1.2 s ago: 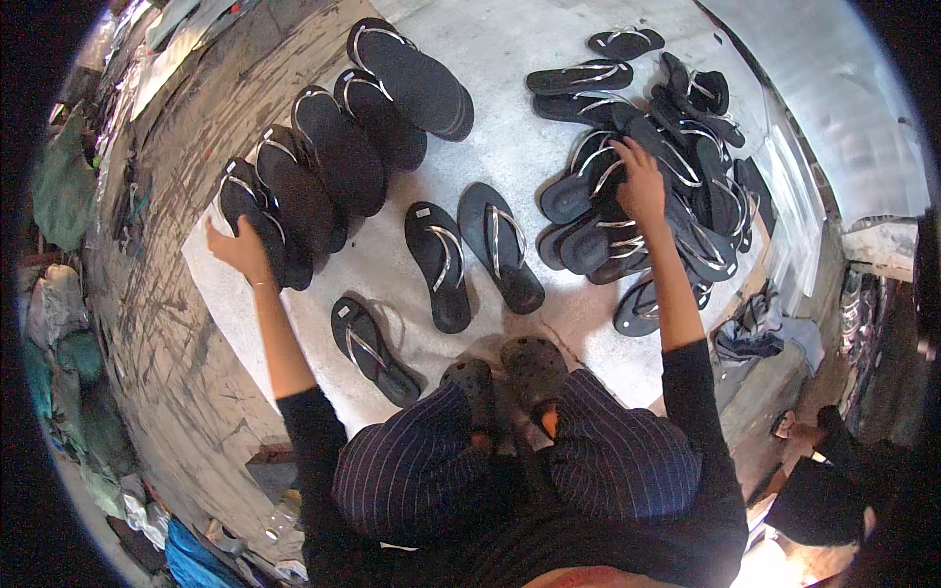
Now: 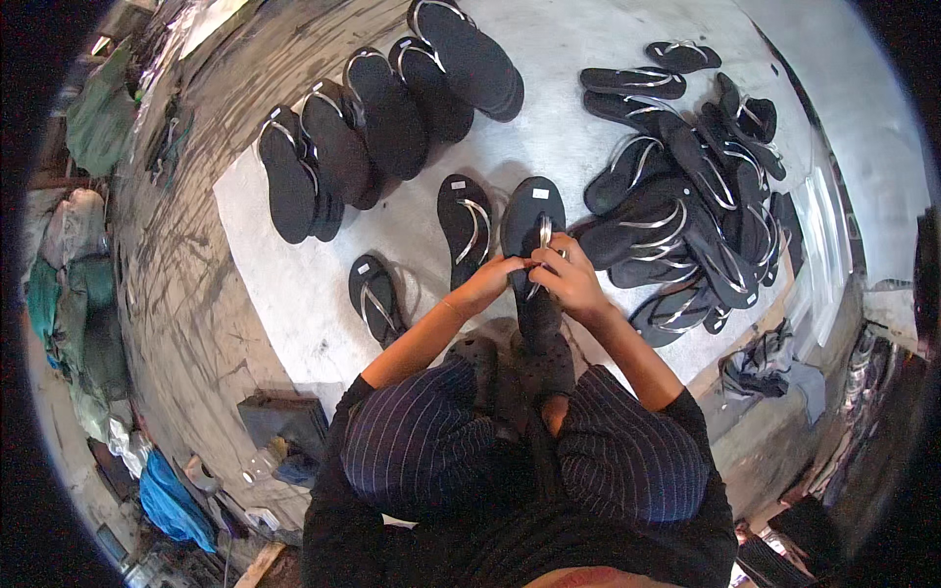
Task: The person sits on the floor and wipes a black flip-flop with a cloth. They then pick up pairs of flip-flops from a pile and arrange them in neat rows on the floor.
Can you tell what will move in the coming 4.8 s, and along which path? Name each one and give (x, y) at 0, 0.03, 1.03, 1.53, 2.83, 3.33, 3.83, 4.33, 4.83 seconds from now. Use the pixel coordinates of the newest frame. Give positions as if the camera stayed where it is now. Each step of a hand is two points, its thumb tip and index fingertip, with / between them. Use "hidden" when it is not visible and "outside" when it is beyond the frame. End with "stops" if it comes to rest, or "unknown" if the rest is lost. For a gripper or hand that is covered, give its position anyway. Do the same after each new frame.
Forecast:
black flip-flop with rectangular sticker: (535, 253) (533, 253) (445, 271) (473, 253) (438, 261) stops
black flip-flop with round sticker: (635, 223) (635, 223) (635, 223) (651, 232) (570, 231) (570, 231) (576, 275) (597, 174) (480, 234)
black flip-flop with round sticker: hidden hidden hidden hidden hidden (466, 228) (455, 226) (450, 206) (420, 182)
black flip-flop with silver straps: hidden hidden hidden hidden (679, 84) (709, 66) stops
left hand: (524, 261)/(536, 259) (523, 263)/(535, 261) (444, 282)/(460, 253) (466, 267)/(486, 251) (409, 241)/(397, 228) (416, 204)/(492, 192) (469, 243)/(474, 212) (427, 189)/(455, 179) (406, 198)/(479, 187)
right hand: (539, 283)/(536, 273) (537, 284)/(534, 274) (695, 227)/(716, 217) (664, 216)/(682, 212) (687, 89)/(686, 107) (552, 179)/(536, 156) (585, 250)/(570, 234) (664, 201)/(676, 165) (501, 239)/(504, 187)

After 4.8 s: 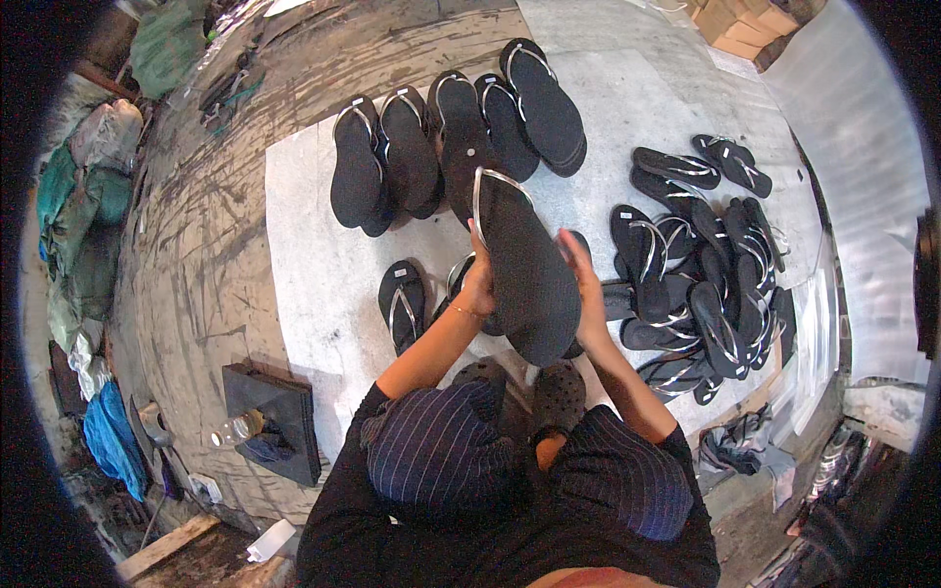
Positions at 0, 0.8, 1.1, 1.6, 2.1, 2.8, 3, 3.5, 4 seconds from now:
black flip-flop with round sticker: (529, 272) (489, 220) (461, 133) (469, 150) (455, 148) (454, 140) stops
black flip-flop with round sticker: (485, 213) (478, 201) (457, 120) (467, 138) (451, 138) stops
stacked pair of black flip-flops: (544, 106) (544, 106) (544, 106) (544, 106) (544, 106) (511, 114) (511, 121) (559, 113) (556, 118)
left hand: (469, 223)/(532, 232) (483, 204)/(475, 184) (459, 118)/(442, 106) (464, 135)/(437, 125) (438, 124)/(411, 99) (313, 156)/(319, 157) (336, 155)/(346, 167) (342, 152)/(339, 164) (531, 85)/(541, 98)
right hand: (547, 281)/(561, 237) (517, 192)/(508, 189) (456, 109)/(476, 108) (464, 122)/(473, 120) (440, 130)/(472, 112) (523, 117)/(544, 94) (495, 108)/(536, 100) (550, 87)/(559, 99) (552, 92)/(557, 100)

